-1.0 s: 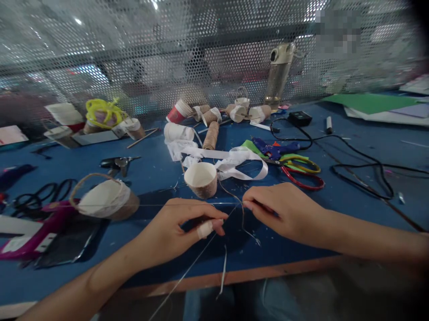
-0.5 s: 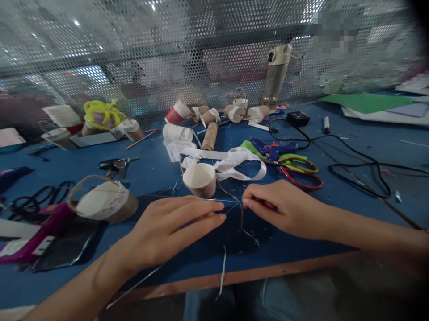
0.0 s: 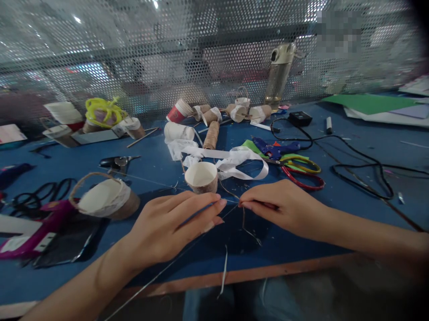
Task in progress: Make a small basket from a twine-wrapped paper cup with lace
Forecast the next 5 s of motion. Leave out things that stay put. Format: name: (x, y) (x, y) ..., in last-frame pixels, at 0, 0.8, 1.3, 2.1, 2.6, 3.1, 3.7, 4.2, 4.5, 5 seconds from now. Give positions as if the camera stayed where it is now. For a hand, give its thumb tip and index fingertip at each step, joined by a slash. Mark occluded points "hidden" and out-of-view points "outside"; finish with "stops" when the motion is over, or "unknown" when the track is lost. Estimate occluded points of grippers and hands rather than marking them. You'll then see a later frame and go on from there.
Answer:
thin silver wire strands: (227, 202) (223, 205) (220, 204) (221, 210) (224, 205) (227, 207) (227, 211) (226, 216) (225, 216) (222, 214)
left hand: (211, 217)/(219, 207) (217, 208)/(214, 210) (214, 200)/(210, 203) (219, 216)/(221, 216) (218, 223)/(228, 222) (210, 217)/(228, 207) (217, 217)/(224, 214) (219, 226)/(228, 216) (219, 223)/(222, 211) (222, 218)/(220, 208)
right hand: (245, 206)/(240, 209) (255, 208)/(246, 206) (253, 208)/(243, 203) (246, 209)/(244, 206) (250, 206)/(250, 209) (251, 203)/(256, 210) (250, 214)/(244, 214) (254, 211)/(247, 209) (258, 214)/(245, 209) (253, 213)/(242, 207)

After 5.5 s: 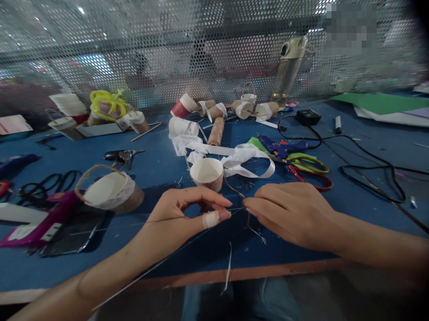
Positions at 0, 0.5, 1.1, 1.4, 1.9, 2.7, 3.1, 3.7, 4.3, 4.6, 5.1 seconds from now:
thin silver wire strands: (231, 210) (234, 219) (236, 219) (232, 213) (235, 214) (235, 212) (236, 210) (231, 205) (231, 205) (231, 207) (234, 218)
left hand: (227, 216)/(227, 208) (229, 225)/(238, 221) (230, 227)/(238, 221) (233, 223)/(232, 231) (228, 220)/(240, 226) (220, 225)/(229, 220) (216, 227)/(232, 215) (223, 206)/(225, 204) (225, 208)/(222, 207) (228, 216)/(224, 213) (235, 223)/(235, 225)
right hand: (256, 209)/(249, 209) (248, 215)/(245, 217) (251, 216)/(250, 220) (254, 208)/(255, 213) (256, 200)/(261, 207) (257, 198)/(261, 207) (258, 200)/(257, 206) (263, 206)/(260, 213) (259, 208)/(256, 210) (263, 207)/(257, 213) (260, 205)/(258, 209)

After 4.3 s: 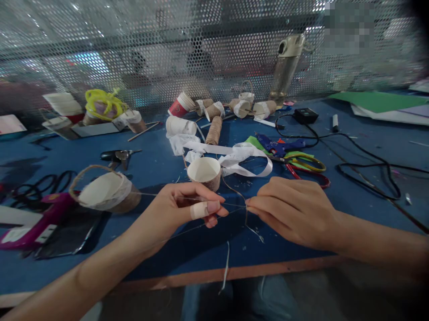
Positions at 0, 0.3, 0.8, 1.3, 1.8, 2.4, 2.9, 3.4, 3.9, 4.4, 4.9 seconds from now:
thin silver wire strands: (228, 204) (228, 206) (231, 217) (233, 210) (232, 209) (230, 207) (229, 210) (228, 208) (227, 207) (228, 214) (233, 209)
left hand: (222, 207)/(219, 206) (225, 216)/(221, 213) (232, 222)/(232, 225) (225, 214)/(235, 215) (223, 209)/(231, 215) (217, 213)/(224, 216) (220, 213)/(229, 204) (221, 213)/(224, 209) (224, 207)/(222, 210) (229, 219)/(226, 230) (223, 220)/(230, 214)

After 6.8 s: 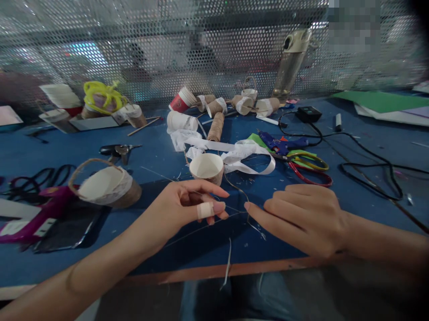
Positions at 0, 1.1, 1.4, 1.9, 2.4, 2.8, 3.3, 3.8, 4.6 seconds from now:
left hand: (225, 207)/(227, 200) (214, 208)/(221, 211) (215, 210)/(223, 209) (207, 209)/(224, 214) (215, 211)/(226, 200) (220, 214)/(227, 197) (223, 207)/(227, 199) (225, 212)/(227, 200) (228, 204)/(237, 226)
right hand: (264, 218)/(249, 210) (260, 199)/(255, 196) (258, 198)/(253, 196) (257, 196)/(253, 198) (256, 198)/(252, 200) (259, 201)/(252, 204) (268, 209)/(256, 211) (261, 207)/(252, 211) (259, 199)/(254, 200)

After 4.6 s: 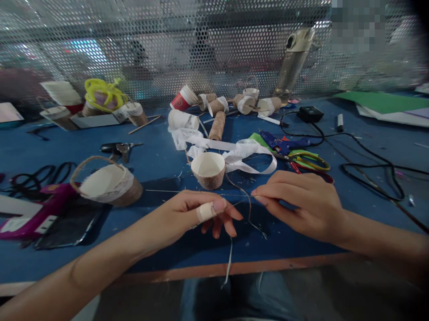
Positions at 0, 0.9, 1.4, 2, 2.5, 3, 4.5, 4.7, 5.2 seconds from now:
left hand: (231, 203)/(239, 225) (223, 212)/(231, 202) (217, 208)/(227, 204) (222, 210)/(229, 199) (226, 204)/(227, 195) (230, 209)/(230, 198) (221, 213)/(233, 205) (223, 207)/(230, 196) (229, 205)/(227, 195)
right hand: (261, 198)/(257, 199) (261, 195)/(256, 196) (260, 194)/(255, 196) (261, 199)/(256, 200) (269, 214)/(259, 210) (255, 205)/(254, 206) (256, 201)/(251, 203) (257, 205)/(253, 207) (266, 222)/(254, 216)

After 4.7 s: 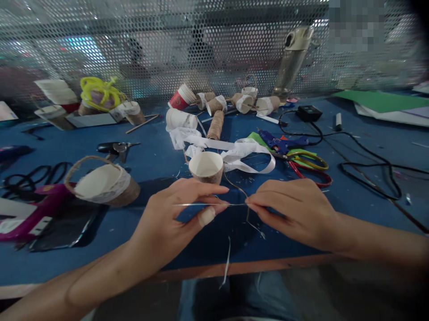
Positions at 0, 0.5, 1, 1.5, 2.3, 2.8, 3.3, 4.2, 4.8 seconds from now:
thin silver wire strands: (227, 204) (229, 209) (232, 204) (229, 205) (232, 210) (229, 209) (226, 207) (226, 200) (217, 194)
left hand: (221, 208)/(228, 196) (226, 205)/(225, 195) (227, 212)/(231, 205) (217, 215)/(221, 214) (206, 218)/(226, 220) (215, 212)/(231, 203) (219, 204)/(215, 209) (219, 200)/(219, 201) (210, 196)/(211, 197)
right hand: (255, 205)/(251, 207) (265, 222)/(252, 216) (256, 209)/(254, 208) (258, 198)/(256, 198) (258, 201)/(257, 202) (256, 207)/(255, 207) (266, 216)/(256, 217) (250, 206)/(249, 206) (241, 198)/(240, 199)

